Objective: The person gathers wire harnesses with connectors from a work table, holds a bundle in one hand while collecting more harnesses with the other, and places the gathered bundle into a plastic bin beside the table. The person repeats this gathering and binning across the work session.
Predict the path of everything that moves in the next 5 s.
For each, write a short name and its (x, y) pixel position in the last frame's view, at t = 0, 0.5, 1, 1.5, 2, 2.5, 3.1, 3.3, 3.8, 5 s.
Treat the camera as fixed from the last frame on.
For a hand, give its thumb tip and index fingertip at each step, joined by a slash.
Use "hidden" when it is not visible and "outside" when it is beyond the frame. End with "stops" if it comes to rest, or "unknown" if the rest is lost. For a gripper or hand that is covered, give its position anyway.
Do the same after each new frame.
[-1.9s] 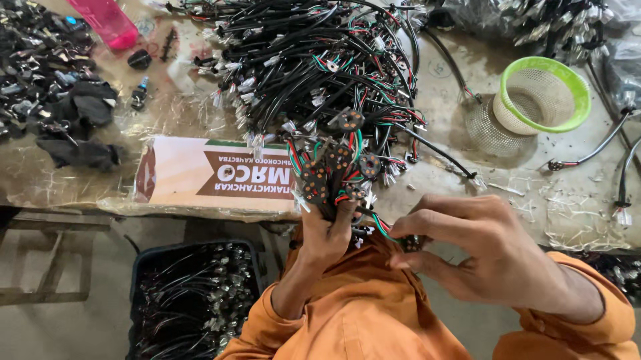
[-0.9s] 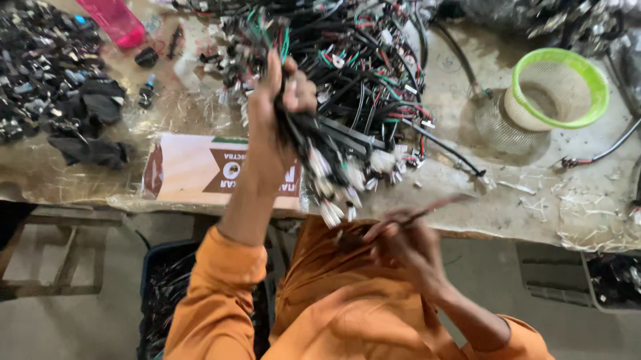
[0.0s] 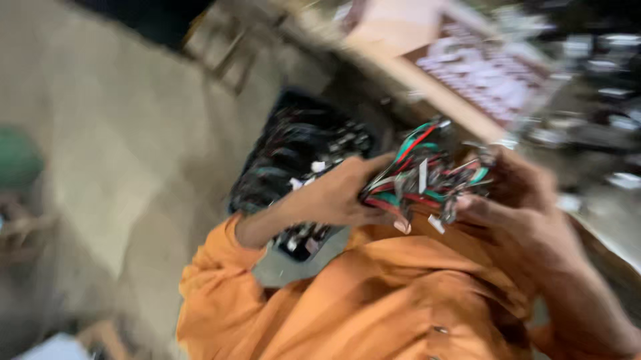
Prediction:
bundle of black wire harnesses: (426, 180) (297, 122) (259, 121) (278, 180) (278, 177) (278, 177) hidden hidden hidden hidden
bundle of black wire harnesses: hidden hidden hidden hidden hidden hidden hidden hidden (485, 114) (443, 146)
left hand: (391, 217)/(405, 169) (297, 150)/(293, 139) (278, 121)/(276, 124) (295, 144)/(254, 147) (301, 147)/(277, 139) (323, 175)/(303, 150) (615, 176)/outside (620, 195)/outside (493, 116)/(491, 129) (447, 159)/(445, 171)
right hand: (458, 200)/(463, 167) (406, 179)/(404, 124) (471, 266)/(459, 224) (501, 293)/(496, 256) (571, 320)/(588, 313) (513, 228)/(542, 198) outside outside outside outside

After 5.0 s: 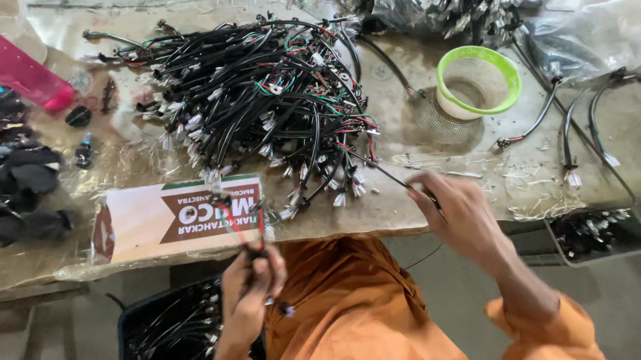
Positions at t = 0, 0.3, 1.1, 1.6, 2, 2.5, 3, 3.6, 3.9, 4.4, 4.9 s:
bundle of black wire harnesses: (255, 255) (322, 231) (306, 264) (305, 252) (312, 218) (285, 220) (287, 223) (269, 239) (275, 243) (288, 258) (321, 275)
black wire harness with white connector: (386, 173) (372, 176) (372, 176) (360, 219) (369, 190) stops
left hand: (264, 261)/(275, 266) (322, 222)/(332, 229) (306, 269)/(313, 277) (304, 240)/(320, 248) (314, 205)/(324, 217) (290, 217)/(301, 226) (293, 221)/(305, 231) (277, 239)/(292, 247) (277, 248)/(292, 257) (306, 262)/(308, 242) (314, 278)/(318, 274)
right hand: (417, 198)/(420, 187) (411, 287)/(413, 279) (378, 270)/(365, 252) (367, 289)/(372, 287) (364, 182)/(367, 171) (365, 111)/(365, 97) (372, 120)/(373, 113) (378, 133)/(382, 129) (397, 146)/(394, 128) (397, 224)/(384, 219) (349, 291)/(333, 281)

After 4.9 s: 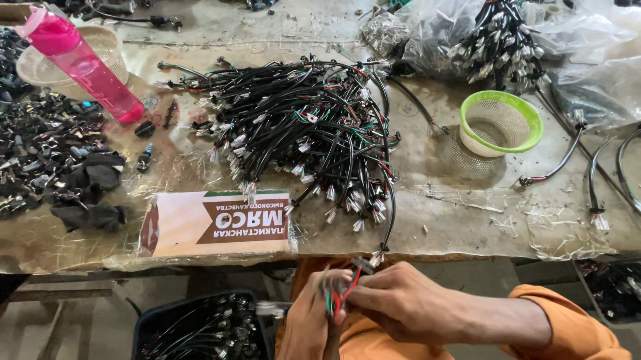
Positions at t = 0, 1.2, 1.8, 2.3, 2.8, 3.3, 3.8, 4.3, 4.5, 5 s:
bundle of black wire harnesses: (335, 298) (280, 270) (274, 277) (344, 289) (282, 282) (339, 256) (290, 216) (290, 240) (281, 261) (265, 272)
left hand: (328, 300)/(333, 297) (290, 273)/(298, 275) (286, 278)/(292, 281) (342, 301)/(348, 291) (292, 289)/(303, 286) (338, 266)/(343, 242) (280, 187)/(282, 195) (258, 218)/(266, 222) (241, 232)/(248, 241) (213, 251)/(235, 246)
right hand: (364, 312)/(349, 299) (372, 138)/(373, 126) (376, 154)/(405, 155) (399, 293)/(395, 278) (375, 123)/(380, 123) (362, 294)/(360, 276) (355, 249)/(340, 228) (375, 201)/(368, 189) (349, 239)/(335, 220) (366, 214)/(356, 194)

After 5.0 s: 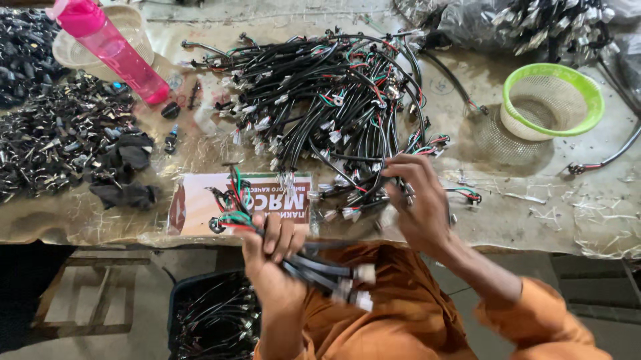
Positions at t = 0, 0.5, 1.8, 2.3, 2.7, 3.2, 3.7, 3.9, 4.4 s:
bundle of black wire harnesses: (285, 255) (316, 285) (237, 305) (286, 274) (350, 310) (337, 276) (310, 281) (350, 287) (309, 285)
black wire harness with white connector: (411, 197) (415, 194) (415, 194) (416, 195) (325, 280) hidden hidden hidden hidden
left hand: (236, 232)/(257, 228) (299, 266)/(318, 268) (276, 306)/(288, 321) (329, 282)/(328, 301) (373, 323)/(368, 304) (345, 310)/(352, 287) (346, 287)/(346, 278) (365, 310)/(365, 286) (335, 298)/(334, 299)
right hand: (390, 200)/(380, 179) (363, 322)/(354, 306) (446, 221)/(440, 208) (468, 208)/(472, 196) (385, 332)/(390, 321) (427, 226)/(423, 216) (415, 282)/(403, 257) (401, 336)/(401, 324) (385, 151)/(383, 142)

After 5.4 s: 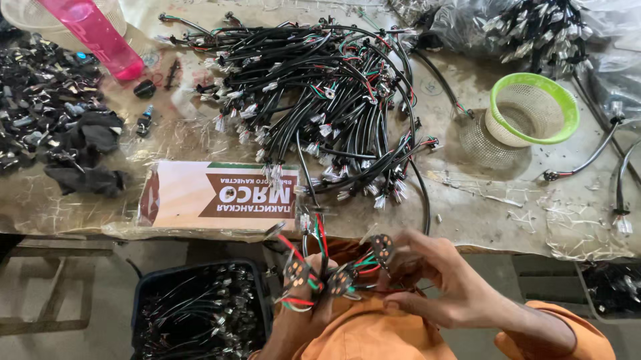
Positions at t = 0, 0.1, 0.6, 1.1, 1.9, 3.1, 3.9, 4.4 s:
bundle of black wire harnesses: (322, 278) (320, 280) (248, 268) (212, 290) (298, 259) (308, 265) (294, 257) (315, 254)
black wire harness with white connector: hidden hidden hidden hidden (390, 168) (440, 175) stops
left hand: (328, 280)/(330, 271) (327, 280)/(330, 276) (252, 281)/(274, 286) (236, 298)/(256, 291) (320, 283)/(312, 275) (329, 269)/(336, 264) (318, 264)/(319, 264) (334, 269)/(333, 266)
right hand: (396, 306)/(385, 260) (388, 294)/(388, 255) (339, 240)/(325, 222) (381, 313)/(392, 287) (438, 165)/(422, 148) (426, 160)/(423, 154) (466, 131)/(458, 126) (413, 266)/(411, 250)

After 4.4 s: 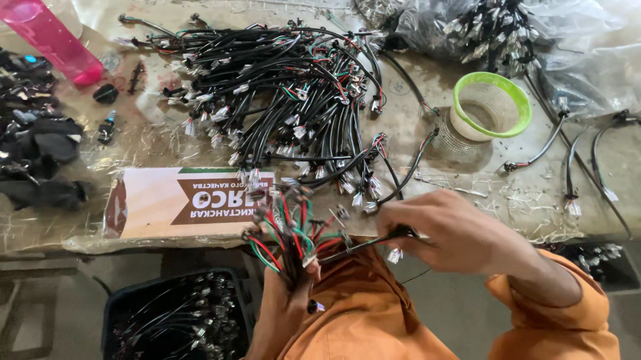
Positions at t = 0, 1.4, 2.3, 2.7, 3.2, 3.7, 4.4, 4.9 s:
bundle of black wire harnesses: (295, 255) (324, 251) (330, 249) (285, 261) (340, 274) (281, 255) (300, 258) (306, 255)
black wire harness with white connector: (396, 185) (396, 185) (396, 185) (396, 185) (396, 185) (401, 206) (458, 214) (447, 211)
black wire harness with white connector: (411, 175) (411, 175) (411, 175) (407, 176) (384, 270) hidden hidden hidden
black wire harness with white connector: (340, 172) (340, 172) (340, 172) (340, 172) (340, 172) (340, 172) (389, 174) (380, 168)
left hand: (315, 268)/(314, 265) (346, 269)/(351, 265) (356, 277)/(352, 283) (311, 263)/(309, 271) (341, 286)/(355, 276) (300, 250)/(301, 256) (329, 259)/(329, 249) (333, 257)/(332, 259)
right hand: (391, 259)/(388, 243) (353, 259)/(347, 224) (359, 250)/(345, 211) (437, 141)/(424, 126) (411, 295)/(399, 282) (387, 161)/(390, 136) (444, 173)/(440, 171) (440, 183)/(438, 141)

